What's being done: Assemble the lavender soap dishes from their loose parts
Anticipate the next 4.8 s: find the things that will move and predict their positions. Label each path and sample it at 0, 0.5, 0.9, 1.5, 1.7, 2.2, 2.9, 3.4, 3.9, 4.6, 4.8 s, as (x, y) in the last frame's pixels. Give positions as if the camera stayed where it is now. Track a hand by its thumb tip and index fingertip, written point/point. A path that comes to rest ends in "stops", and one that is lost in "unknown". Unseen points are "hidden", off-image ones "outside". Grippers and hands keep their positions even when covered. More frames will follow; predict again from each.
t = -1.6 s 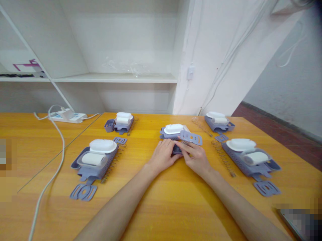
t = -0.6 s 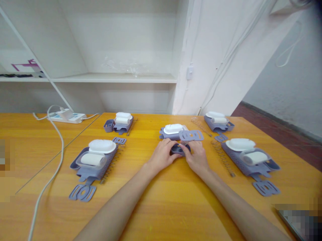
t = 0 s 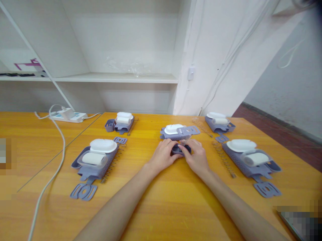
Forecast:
lavender soap dish body with white oval mount: (174, 132) (174, 132) (174, 132) (174, 132) (174, 132) (174, 132) (174, 132) (180, 134) stops
lavender end cap: (180, 149) (180, 149) (181, 149) (181, 149) (180, 148) (173, 142) (139, 132) (141, 133) (144, 134) (144, 132) (143, 131)
lavender slotted plate on a spring: (189, 131) (189, 130) (189, 134) (193, 134) (193, 131) (182, 112) (161, 123) (163, 130) (167, 135) stops
left hand: (183, 156)/(180, 145) (182, 155)/(180, 145) (182, 155)/(180, 145) (183, 156)/(181, 146) (183, 154)/(180, 143) (172, 145)/(171, 134) (134, 125)/(137, 126) (138, 125)/(140, 129) (143, 125)/(144, 128) unknown
right hand: (181, 146)/(181, 145) (179, 147)/(181, 145) (180, 147)/(182, 146) (181, 147)/(183, 147) (181, 148)/(181, 145) (181, 151)/(183, 140) (182, 148)/(185, 133) (182, 148)/(188, 135) (183, 149)/(188, 136) unknown

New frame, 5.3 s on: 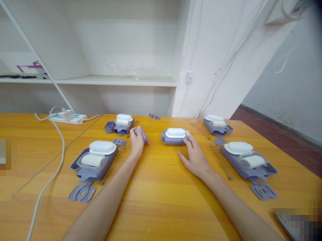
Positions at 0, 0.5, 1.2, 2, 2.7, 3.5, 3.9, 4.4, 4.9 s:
lavender soap dish body with white oval mount: (176, 137) (176, 137) (175, 137) (172, 140) (173, 141) stops
lavender end cap: (142, 135) (140, 135) (149, 137) (155, 138) (156, 139) (156, 140) stops
lavender slotted plate on a spring: (154, 116) (161, 130) (163, 138) hidden hidden hidden hidden hidden hidden
left hand: (139, 127)/(138, 129) (137, 128)/(136, 129) (152, 132)/(151, 133) (167, 147)/(154, 127) (167, 149)/(159, 132) (166, 150)/(161, 132) (166, 151)/(162, 131) (166, 148)/(163, 134) (165, 150)/(163, 138)

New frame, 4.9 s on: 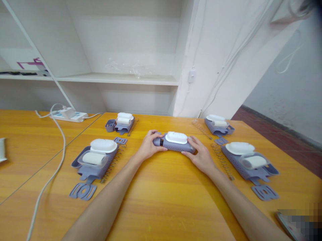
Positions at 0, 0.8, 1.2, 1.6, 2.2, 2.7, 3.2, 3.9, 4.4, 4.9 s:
lavender soap dish body with white oval mount: (177, 142) (175, 143) (173, 144) (173, 142) (171, 137) (176, 135) (176, 133) (174, 131) (172, 127) (171, 123)
lavender end cap: (157, 141) (159, 141) (160, 142) (160, 141) (160, 139) (174, 147) (179, 146) (176, 142) (172, 137) (172, 131)
left hand: (167, 150)/(164, 137) (168, 151)/(162, 130) (170, 154)/(163, 130) (170, 151)/(163, 130) (169, 145)/(162, 133) (173, 150)/(173, 143) (174, 153)/(179, 144) (171, 148)/(174, 142) (167, 146)/(163, 149) (167, 146)/(163, 149)
right hand: (184, 151)/(186, 138) (183, 152)/(185, 138) (182, 153)/(183, 139) (182, 150)/(183, 137) (181, 151)/(179, 147) (181, 150)/(181, 138) (187, 147)/(184, 145) (178, 152)/(174, 140) (172, 145)/(171, 133) (172, 139)/(171, 128)

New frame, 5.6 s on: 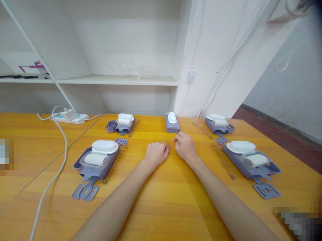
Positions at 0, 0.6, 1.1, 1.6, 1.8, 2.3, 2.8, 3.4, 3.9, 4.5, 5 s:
white oval mount: (241, 146) (241, 146) (241, 146) (241, 146) (241, 146) (241, 146) (239, 147) (239, 146) (181, 162) (165, 163) (166, 164)
white roller: (257, 160) (257, 160) (257, 160) (257, 160) (257, 160) hidden hidden hidden (191, 166) (178, 169) (180, 166)
clear plastic roller cover: (256, 163) (256, 163) (256, 163) (256, 163) (256, 163) hidden hidden hidden hidden (177, 172) (180, 169)
left hand: (168, 146)/(163, 150) (169, 146)/(164, 150) (169, 146)/(164, 150) (169, 146)/(163, 150) (168, 147)/(163, 150) (168, 147)/(163, 150) (168, 147)/(163, 150) (168, 147)/(163, 150) (167, 144)/(164, 149) (162, 139)/(161, 146) (165, 140)/(162, 147)
right hand: (178, 141)/(174, 141) (178, 148)/(176, 151) (179, 147)/(176, 151) (188, 136)/(184, 136) (201, 139)/(198, 136) (228, 149)/(236, 138) (228, 147)/(236, 144) (230, 144)/(239, 142) (179, 171)/(178, 158) (167, 180)/(164, 155) (226, 149)/(230, 146)

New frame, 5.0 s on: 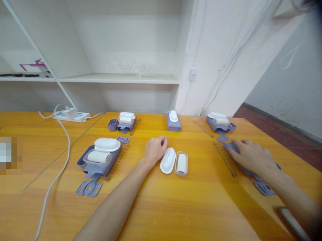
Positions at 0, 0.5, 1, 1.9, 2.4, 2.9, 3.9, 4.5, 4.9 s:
lavender soap dish body with keyhole slots: (245, 161) (223, 159) (200, 156) (196, 154) (196, 154) (193, 156) (173, 160) stops
white oval mount: (168, 161) (168, 161) (168, 161) (168, 161) (168, 162) (167, 161) (155, 157) (149, 148) (149, 148)
white roller: (182, 163) (182, 163) (182, 163) (180, 164) (201, 139) (206, 147) hidden (191, 148) (191, 143)
clear plastic roller cover: (182, 167) (182, 167) (182, 167) (180, 168) (200, 142) (205, 150) hidden (191, 151) (190, 145)
left hand: (167, 138)/(164, 145) (167, 138)/(165, 145) (167, 138)/(165, 146) (173, 147)/(169, 148) (173, 146)/(168, 147) (173, 146)/(168, 147) (159, 157)/(157, 149) (152, 148)/(147, 143) (156, 145)/(150, 139)

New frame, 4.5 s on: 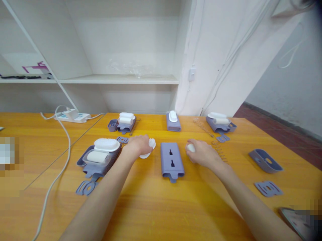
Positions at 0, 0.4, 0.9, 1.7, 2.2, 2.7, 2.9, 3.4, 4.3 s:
lavender soap dish body with keyhole slots: (172, 159) (172, 159) (172, 159) (173, 161) (170, 146) (166, 143) (165, 143) (166, 143) (168, 144)
white roller: (191, 149) (190, 143) (200, 138) (198, 143) (196, 142) (183, 143) (183, 144) (186, 142) (184, 141)
clear plastic roller cover: (191, 151) (189, 145) (195, 143) (198, 146) (199, 145) stops
left hand: (151, 148)/(147, 143) (155, 145)/(149, 139) (155, 144)/(150, 137) (183, 154)/(166, 150) (173, 155)/(173, 141) (177, 153)/(174, 136) (174, 153)/(172, 136) (176, 153)/(171, 139) (176, 155)/(174, 139)
right hand: (188, 149)/(188, 143) (190, 137)/(185, 140) (192, 135)/(194, 138) (192, 141)/(198, 140) (194, 131)/(192, 131) (179, 143)/(180, 137) (180, 142)/(181, 136) (185, 139)/(186, 134) (182, 140)/(183, 137)

